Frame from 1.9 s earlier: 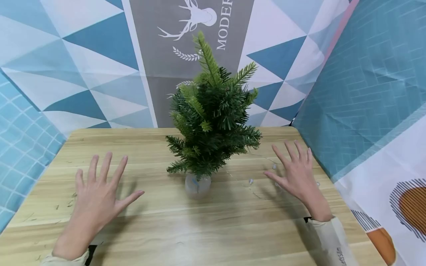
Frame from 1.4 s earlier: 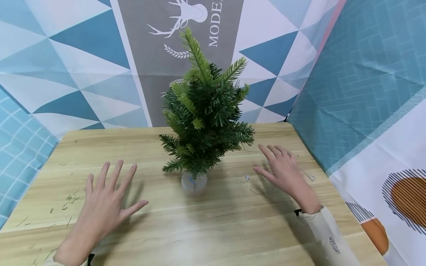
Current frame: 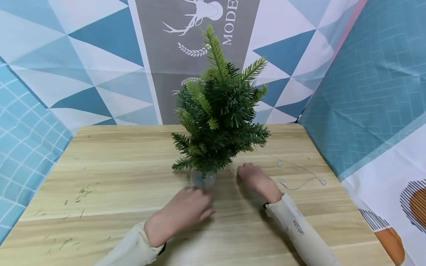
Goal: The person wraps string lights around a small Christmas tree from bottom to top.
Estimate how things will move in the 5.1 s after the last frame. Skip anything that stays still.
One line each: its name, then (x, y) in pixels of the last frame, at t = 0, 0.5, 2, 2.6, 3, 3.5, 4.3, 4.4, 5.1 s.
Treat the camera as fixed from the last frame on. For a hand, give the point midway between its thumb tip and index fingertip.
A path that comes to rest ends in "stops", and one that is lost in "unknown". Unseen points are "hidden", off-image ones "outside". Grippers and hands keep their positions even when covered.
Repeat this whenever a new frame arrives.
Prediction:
string lights with clear bulbs: (285, 174) (285, 171) (259, 184) (264, 176) (263, 167) (267, 168) (261, 153) (258, 148) (252, 149)
left hand: (206, 210) (221, 200) (234, 199) (218, 186) (212, 188) (202, 193) (191, 177) (190, 176) (188, 173)
right hand: (236, 181) (239, 177) (255, 170) (262, 176) (271, 169) (281, 166) (269, 149) (266, 142) (269, 145)

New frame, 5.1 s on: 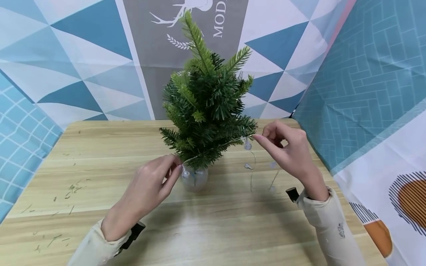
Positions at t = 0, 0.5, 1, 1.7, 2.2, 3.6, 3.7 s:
string lights with clear bulbs: (240, 143) (240, 141) (237, 139) (234, 138) (232, 136) (237, 126) (236, 125)
left hand: (176, 169) (175, 168) (176, 171) (178, 173) (177, 177) (97, 77) (93, 59)
right hand: (258, 139) (262, 125) (256, 115) (254, 109) (271, 85) (252, 33) (248, 29)

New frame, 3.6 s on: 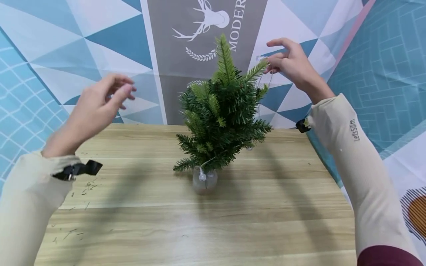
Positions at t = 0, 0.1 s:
left hand: (127, 84) (126, 69)

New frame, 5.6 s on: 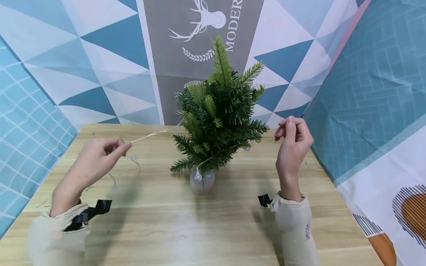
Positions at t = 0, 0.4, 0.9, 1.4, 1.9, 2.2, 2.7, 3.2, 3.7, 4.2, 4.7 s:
string lights with clear bulbs: (163, 137) (186, 161) (180, 162) (177, 160) (177, 156) (177, 163) (184, 171) (203, 174) (205, 175) (212, 171) (220, 159)
left hand: (122, 152) (142, 168) (160, 164) (155, 149) (154, 141) (160, 148) (166, 157) (186, 173) (194, 172) (191, 169) (186, 154)
right hand: (282, 121) (240, 160) (181, 206) (157, 197) (148, 195) (159, 204) (179, 207) (220, 202) (223, 203) (244, 191) (266, 159)

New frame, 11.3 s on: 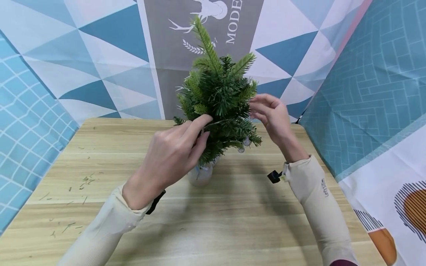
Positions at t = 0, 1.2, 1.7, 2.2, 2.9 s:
string lights with clear bulbs: (226, 132) (214, 135) (211, 135) (213, 135) hidden
left hand: (205, 128) (189, 132) (159, 101) (165, 71) unknown
right hand: (248, 102) (266, 89) (259, 72) (252, 61) unknown

